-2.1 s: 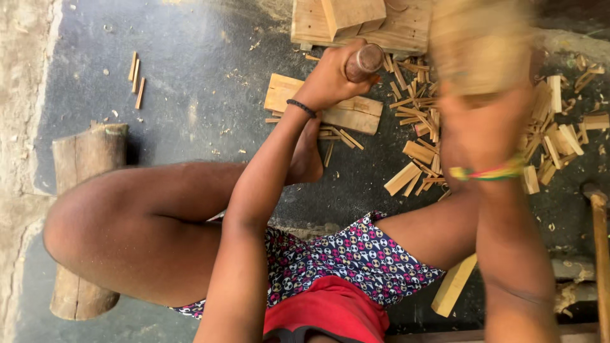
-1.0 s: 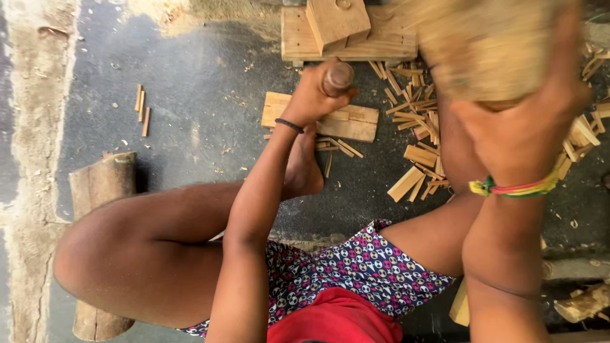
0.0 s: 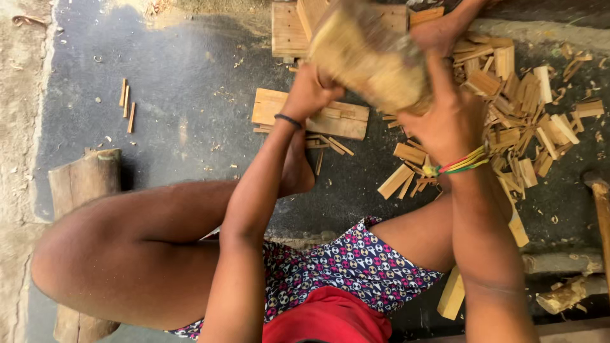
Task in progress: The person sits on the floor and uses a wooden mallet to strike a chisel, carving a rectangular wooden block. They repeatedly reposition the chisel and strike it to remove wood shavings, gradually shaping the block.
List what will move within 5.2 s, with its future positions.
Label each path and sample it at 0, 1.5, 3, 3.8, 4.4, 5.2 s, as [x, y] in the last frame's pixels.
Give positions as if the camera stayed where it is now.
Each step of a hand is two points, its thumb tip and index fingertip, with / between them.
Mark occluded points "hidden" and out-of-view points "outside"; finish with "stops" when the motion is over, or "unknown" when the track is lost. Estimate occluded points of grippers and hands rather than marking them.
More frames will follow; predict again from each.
wooden mallet: [379, 65] [372, 94] [431, 97] [441, 90] [403, 77] [492, 48]
chisel with round wooden handle: [324, 78] hidden [337, 62] [351, 72] [337, 70] [332, 68]
left hand: [346, 88]/[340, 70] [350, 102]/[344, 81] [350, 73]/[344, 56] [359, 89]/[355, 63] [355, 87]/[349, 52] [348, 86]/[338, 66]
right hand: [401, 108]/[431, 48] [400, 129]/[426, 77] [411, 145]/[434, 119] [412, 139]/[443, 115] [415, 103]/[454, 72] [435, 97]/[463, 72]

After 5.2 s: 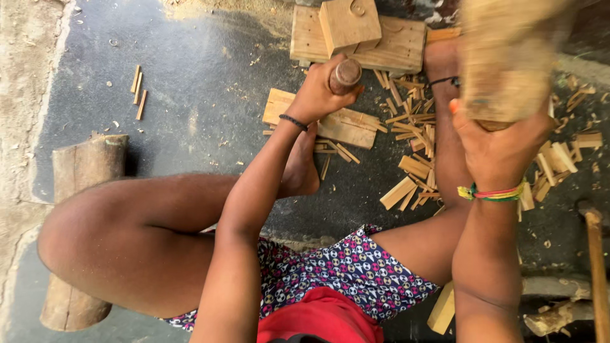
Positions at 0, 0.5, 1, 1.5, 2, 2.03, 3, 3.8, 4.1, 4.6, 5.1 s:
wooden mallet: [505, 67] [474, 67] [576, 105] [427, 77] [422, 74] [428, 82] [429, 114] [413, 125] [417, 122] [441, 121] [441, 121]
chisel with round wooden handle: [344, 76] [334, 70] [342, 80] hidden hidden hidden hidden [271, 71] [268, 71] [270, 72] [288, 79]
left hand: [359, 94]/[350, 74] [351, 83]/[342, 71] [359, 89]/[344, 78] [357, 98]/[351, 73] [348, 101]/[345, 67] [345, 101]/[343, 71] [341, 105]/[340, 87] [289, 58]/[272, 54] [291, 59]/[273, 55] [296, 58]/[278, 55] [320, 71]/[304, 68]
right hand: [447, 110]/[475, 88] [421, 128]/[451, 107] [495, 115]/[545, 98] [420, 118]/[447, 97] [403, 132]/[429, 100] [406, 131]/[433, 98] [387, 138]/[414, 112] [387, 143]/[407, 132] [369, 128]/[386, 115] [315, 105]/[317, 95] [317, 115]/[317, 107]

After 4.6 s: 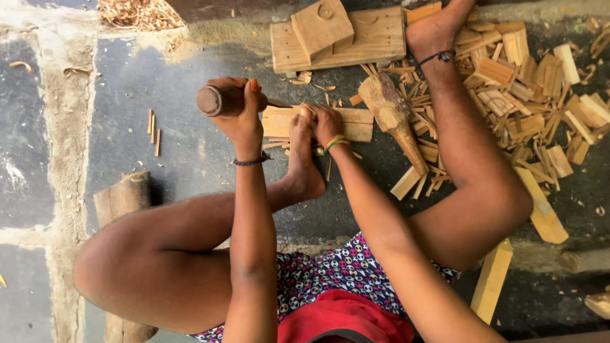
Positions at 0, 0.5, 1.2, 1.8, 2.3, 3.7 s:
wooden mallet: [391, 112] [391, 112] [391, 112] [391, 112] [391, 112] [343, 94]
chisel with round wooden handle: [232, 99] [250, 101] [255, 100] [264, 101] [289, 102] [324, 86]
left hand: [252, 81]/[234, 83] [278, 86]/[262, 88] [284, 84]/[267, 85] [293, 89]/[275, 88] [317, 93]/[300, 88] [339, 67]/[338, 74]
right hand: [306, 114]/[307, 104] [312, 123]/[311, 115] [312, 126]/[308, 117] [317, 124]/[309, 113] [359, 101]/[366, 88] [399, 115]/[415, 102]

